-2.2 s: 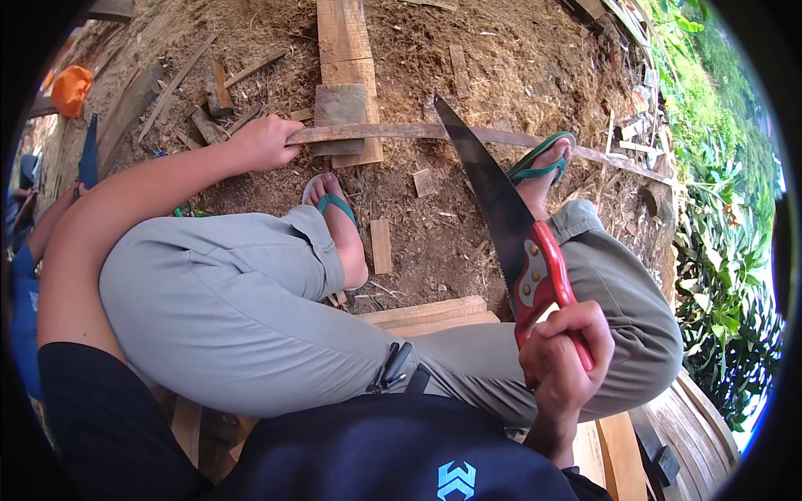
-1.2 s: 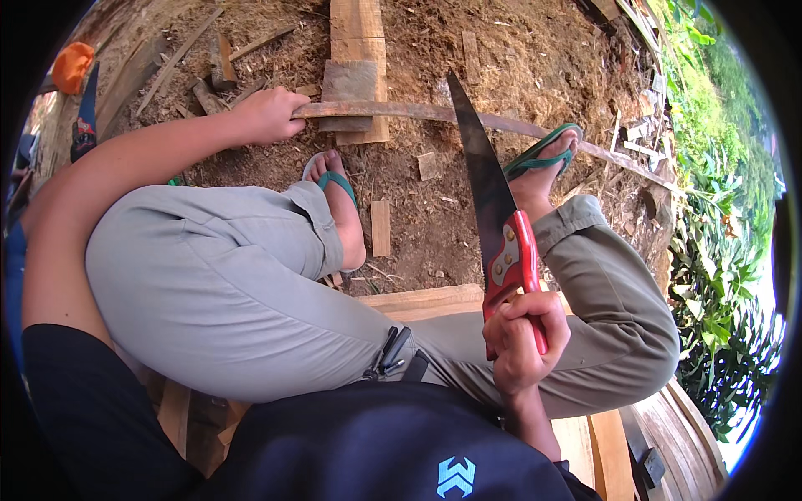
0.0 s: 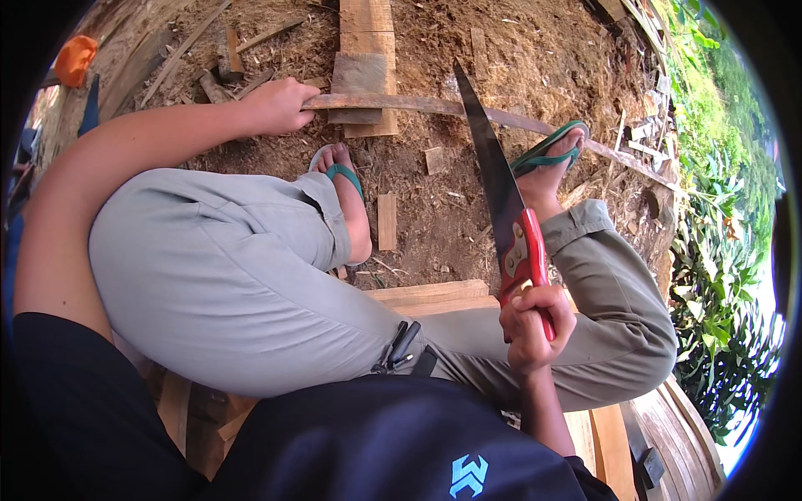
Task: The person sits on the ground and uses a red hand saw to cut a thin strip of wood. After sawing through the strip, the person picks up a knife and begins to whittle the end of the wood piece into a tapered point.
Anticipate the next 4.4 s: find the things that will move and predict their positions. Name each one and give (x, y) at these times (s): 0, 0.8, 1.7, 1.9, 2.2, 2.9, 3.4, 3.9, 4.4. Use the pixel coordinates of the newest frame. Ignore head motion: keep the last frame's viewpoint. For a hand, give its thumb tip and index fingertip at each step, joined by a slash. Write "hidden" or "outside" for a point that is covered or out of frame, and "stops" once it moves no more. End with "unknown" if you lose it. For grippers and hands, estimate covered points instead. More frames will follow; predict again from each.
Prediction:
red-handled hand saw: (509, 210) (514, 204) (514, 198) (523, 218) (513, 214) (515, 198) (524, 210) (523, 190) (527, 199)
right hand: (522, 304)/(521, 305) (527, 287)/(528, 289) (534, 285)/(534, 285) (549, 304)/(551, 305) (534, 301)/(536, 303) (545, 279)/(553, 278) (554, 290)/(562, 291) (557, 261)/(561, 261) (558, 291)/(559, 291)

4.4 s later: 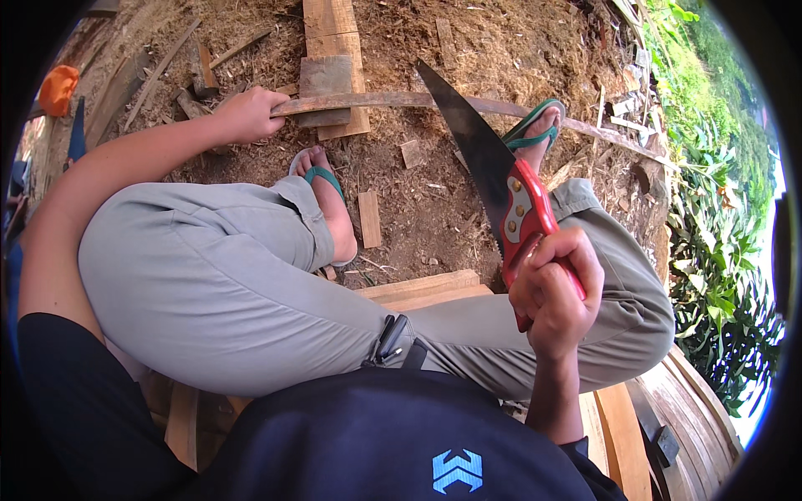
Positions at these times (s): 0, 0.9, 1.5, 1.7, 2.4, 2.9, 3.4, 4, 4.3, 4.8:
red-handled hand saw: (496, 179) (491, 201) (538, 188) (513, 184) (487, 205) (492, 199) (491, 188) (495, 210) (495, 194) (580, 169)
right hand: (539, 270)/(539, 271) (521, 299)/(521, 301) (532, 299)/(535, 301) (529, 294)/(526, 294) (505, 309)/(501, 307) (526, 295)/(525, 295) (527, 269)/(530, 268) (516, 304)/(517, 305) (527, 287)/(530, 287) (616, 292)/(613, 287)

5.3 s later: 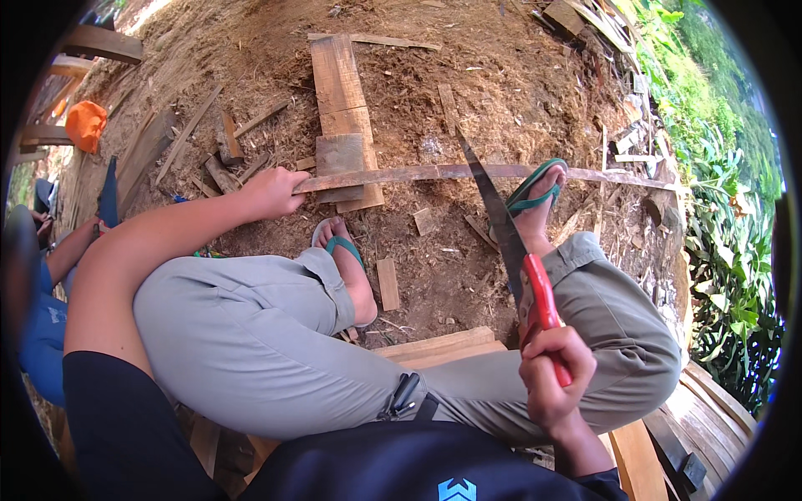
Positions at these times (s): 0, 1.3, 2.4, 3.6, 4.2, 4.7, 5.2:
red-handled hand saw: (514, 254) (525, 252) (488, 260) (514, 277) (510, 278) (493, 265) (482, 258)
right hand: (535, 352)/(532, 353) (545, 358)/(539, 363) (522, 359)/(519, 360) (548, 369)/(549, 371) (542, 364)/(543, 365) (508, 353)/(504, 357) (508, 347)/(508, 349)

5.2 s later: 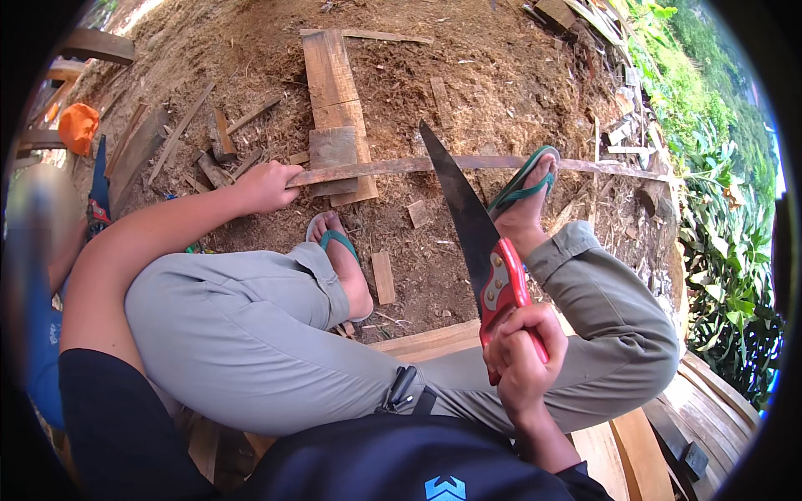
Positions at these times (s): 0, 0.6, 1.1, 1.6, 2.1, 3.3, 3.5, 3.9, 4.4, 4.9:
red-handled hand saw: (481, 244) (490, 258) (475, 234) (483, 234) (471, 215) (432, 257) (447, 243) (507, 264) (480, 226) (506, 253)
left hand: (295, 193)/(298, 178) (304, 192)/(302, 181) (315, 186)/(315, 178) (314, 186)/(316, 177) (314, 186)/(315, 178) (301, 189)/(303, 176) stops
right hand: (509, 334)/(510, 335) (527, 337)/(524, 337) (529, 313)/(527, 318) (532, 303)/(534, 309) (520, 276)/(526, 283) (411, 367)/(392, 341) (442, 350)/(428, 323) (536, 334)/(540, 329) (512, 294)/(515, 289) (538, 319)/(541, 314)

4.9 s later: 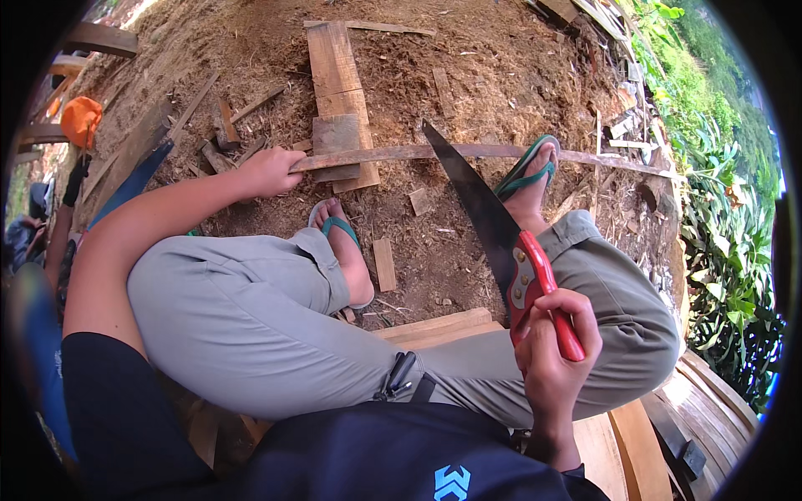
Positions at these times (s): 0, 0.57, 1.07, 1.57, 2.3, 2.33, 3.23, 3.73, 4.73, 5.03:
red-handled hand saw: (503, 238) (497, 208) (519, 233) (508, 215) (489, 211) (494, 216) (495, 259) (488, 262) (466, 245) (462, 230)
right hand: (535, 303)/(538, 298) (534, 261)/(537, 252) (560, 286)/(569, 276) (548, 272)/(555, 267) (524, 275)/(531, 269) (524, 283)/(532, 276) (507, 325)/(516, 315) (504, 324)/(490, 335) (473, 312)/(470, 324) (474, 299)/(467, 311)

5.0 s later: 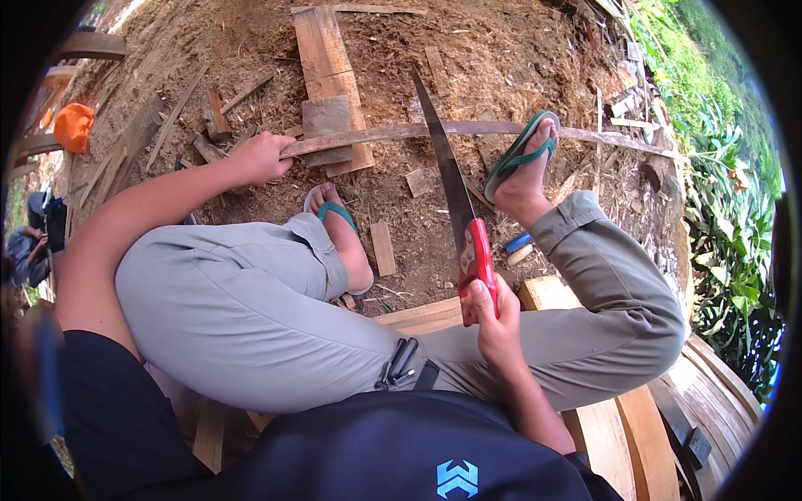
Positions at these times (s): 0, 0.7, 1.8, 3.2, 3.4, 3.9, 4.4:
red-handled hand saw: (462, 209) (459, 219) (471, 212) (480, 218) (485, 232) (510, 209) (492, 194)
right hand: (477, 281)/(470, 294) (476, 272)/(467, 296) (496, 252)/(483, 285) (514, 250)/(511, 292) (516, 277)/(506, 312) (581, 264)/(560, 265) (522, 246)/(525, 256)

